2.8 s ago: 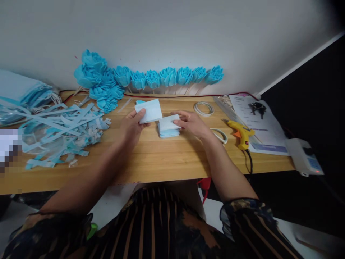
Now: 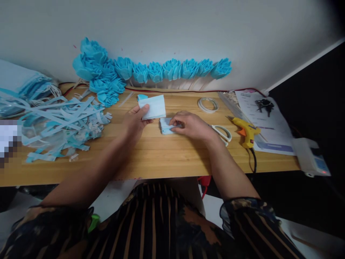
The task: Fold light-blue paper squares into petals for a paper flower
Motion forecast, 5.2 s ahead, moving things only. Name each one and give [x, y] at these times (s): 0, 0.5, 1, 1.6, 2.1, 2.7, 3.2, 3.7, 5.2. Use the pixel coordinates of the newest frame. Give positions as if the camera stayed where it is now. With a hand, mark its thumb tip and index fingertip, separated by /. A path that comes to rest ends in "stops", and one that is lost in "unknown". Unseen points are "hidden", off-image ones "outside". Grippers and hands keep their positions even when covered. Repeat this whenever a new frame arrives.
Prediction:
thin bunch of light-blue paper squares: [153, 107] [152, 108] [161, 114] [154, 112] [150, 105] [151, 106] [153, 109] [156, 112] [155, 109]
light-blue paper square: hidden hidden hidden [170, 110] [171, 119] [170, 122] hidden hidden hidden
left hand: [150, 104]/[151, 104] [150, 104]/[151, 105] [159, 110]/[160, 111] [156, 107]/[156, 109] [148, 102]/[148, 102] [148, 103]/[149, 103] [151, 106]/[149, 107] [154, 109]/[154, 107] [152, 107]/[152, 105]
right hand: [172, 129]/[170, 127] [173, 129]/[171, 128] [167, 117]/[173, 118] [176, 109]/[180, 115] [174, 120]/[172, 113] [175, 123]/[172, 115] [184, 111]/[179, 110] [181, 113]/[177, 112] [174, 120]/[169, 119]

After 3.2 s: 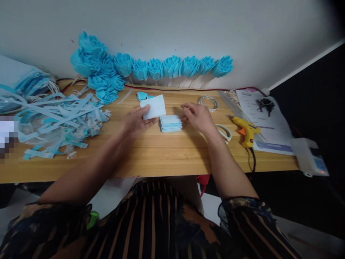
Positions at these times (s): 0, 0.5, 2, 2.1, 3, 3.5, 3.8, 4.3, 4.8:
thin bunch of light-blue paper squares: [153, 107] [156, 110] [154, 107] [155, 108] [165, 114] [163, 112] [159, 110] [151, 104] [153, 104]
light-blue paper square: hidden hidden hidden hidden hidden hidden [169, 112] [177, 105] [171, 117]
left hand: [151, 104]/[149, 105] [153, 107]/[153, 105] [151, 105]/[152, 103] [152, 105]/[153, 103] [162, 110]/[163, 110] [160, 108]/[161, 109] [160, 107]/[161, 109] [149, 102]/[148, 102] [149, 102]/[148, 102]
right hand: [184, 109]/[179, 108] [181, 111]/[177, 110] [174, 118]/[169, 118] [172, 120]/[166, 120] [169, 113]/[178, 118] [172, 111]/[175, 120] [171, 112]/[177, 115] [181, 106]/[186, 114] [175, 113]/[183, 120]

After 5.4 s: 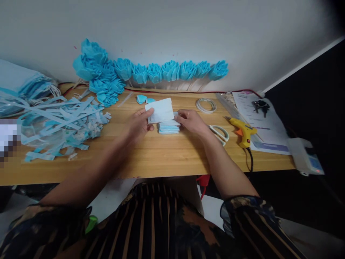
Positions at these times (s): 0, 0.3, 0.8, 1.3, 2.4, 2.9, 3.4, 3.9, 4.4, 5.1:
thin bunch of light-blue paper squares: [160, 111] [165, 117] [166, 121] [155, 109] [154, 110] [149, 105] [153, 106] [172, 130] [170, 144] [165, 118]
light-blue paper square: hidden hidden hidden hidden [168, 114] [171, 118] [169, 121] hidden hidden hidden
left hand: [157, 109]/[157, 109] [163, 114]/[163, 116] [163, 116]/[164, 117] [152, 106]/[152, 108] [156, 108]/[156, 110] [147, 102]/[147, 100] [150, 103]/[151, 102] [169, 127]/[171, 129] [169, 139]/[169, 141] [162, 114]/[162, 118]
right hand: [173, 117]/[179, 123] [173, 120]/[175, 122] [174, 121]/[172, 123] [166, 129]/[163, 123] [174, 111]/[179, 118] [174, 118]/[181, 123] [173, 120]/[176, 122] [172, 118]/[168, 118] [169, 126]/[162, 122] [166, 115]/[175, 121]

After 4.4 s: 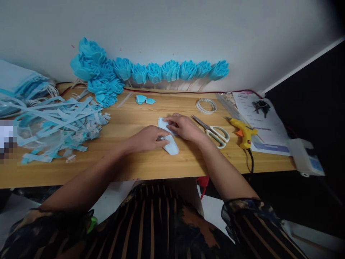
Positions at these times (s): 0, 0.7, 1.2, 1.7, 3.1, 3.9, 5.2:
thin bunch of light-blue paper squares: [170, 145] [164, 119] [151, 108] [149, 107] [172, 151] [166, 121] [148, 105]
light-blue paper square: hidden hidden [174, 107] [171, 118] hidden hidden hidden
left hand: [168, 140]/[169, 142] [162, 114]/[161, 118] [149, 103]/[150, 106] [146, 101]/[147, 105] [172, 144]/[168, 148] [163, 118]/[163, 124] [145, 99]/[146, 105]
right hand: [169, 126]/[162, 122] [166, 116]/[175, 122] [177, 106]/[178, 112] [171, 114]/[175, 120] [174, 120]/[172, 119] [169, 121]/[166, 124] [173, 115]/[181, 123]

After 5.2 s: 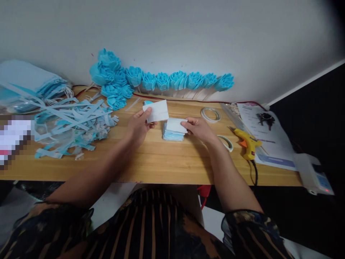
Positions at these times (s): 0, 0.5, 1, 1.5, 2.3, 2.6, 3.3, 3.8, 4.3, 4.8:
stack of light-blue paper squares: [174, 135] [174, 135] [174, 135] [174, 135] [174, 135] [174, 135] [174, 135] [176, 137] [176, 123] [172, 126]
thin bunch of light-blue paper squares: [156, 112] [159, 113] [166, 120] [185, 112] [174, 129] [174, 130] hidden hidden hidden hidden
left hand: [154, 105]/[154, 111] [155, 108]/[156, 112] [165, 114]/[163, 119] [175, 134]/[178, 133] [173, 156]/[175, 151] [170, 129]/[169, 134] [173, 147]/[171, 148] [169, 130]/[171, 125] [166, 125]/[163, 117] [167, 128]/[162, 110]
right hand: [179, 123]/[186, 130] [176, 125]/[184, 132] [185, 115]/[178, 115] [194, 107]/[194, 112] [178, 126]/[179, 129] [177, 125]/[178, 129] [173, 129]/[169, 121] [175, 135]/[174, 133] [170, 127]/[170, 116] [169, 131]/[167, 118]

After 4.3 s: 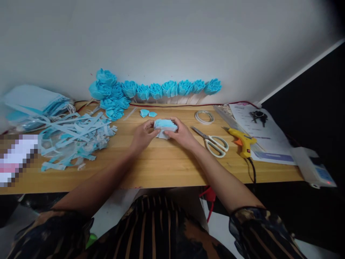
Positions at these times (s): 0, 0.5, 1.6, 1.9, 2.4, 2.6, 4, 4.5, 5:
left hand: [161, 130]/[159, 124] [163, 134]/[157, 117] [166, 136]/[163, 125] [164, 133]/[162, 128] [166, 134]/[163, 127] [164, 131]/[162, 125] unknown
right hand: [165, 133]/[164, 122] [165, 137]/[162, 124] [164, 137]/[163, 131] [165, 134]/[167, 130] [168, 127]/[167, 124] [167, 129]/[166, 125] [168, 127]/[171, 130] stops

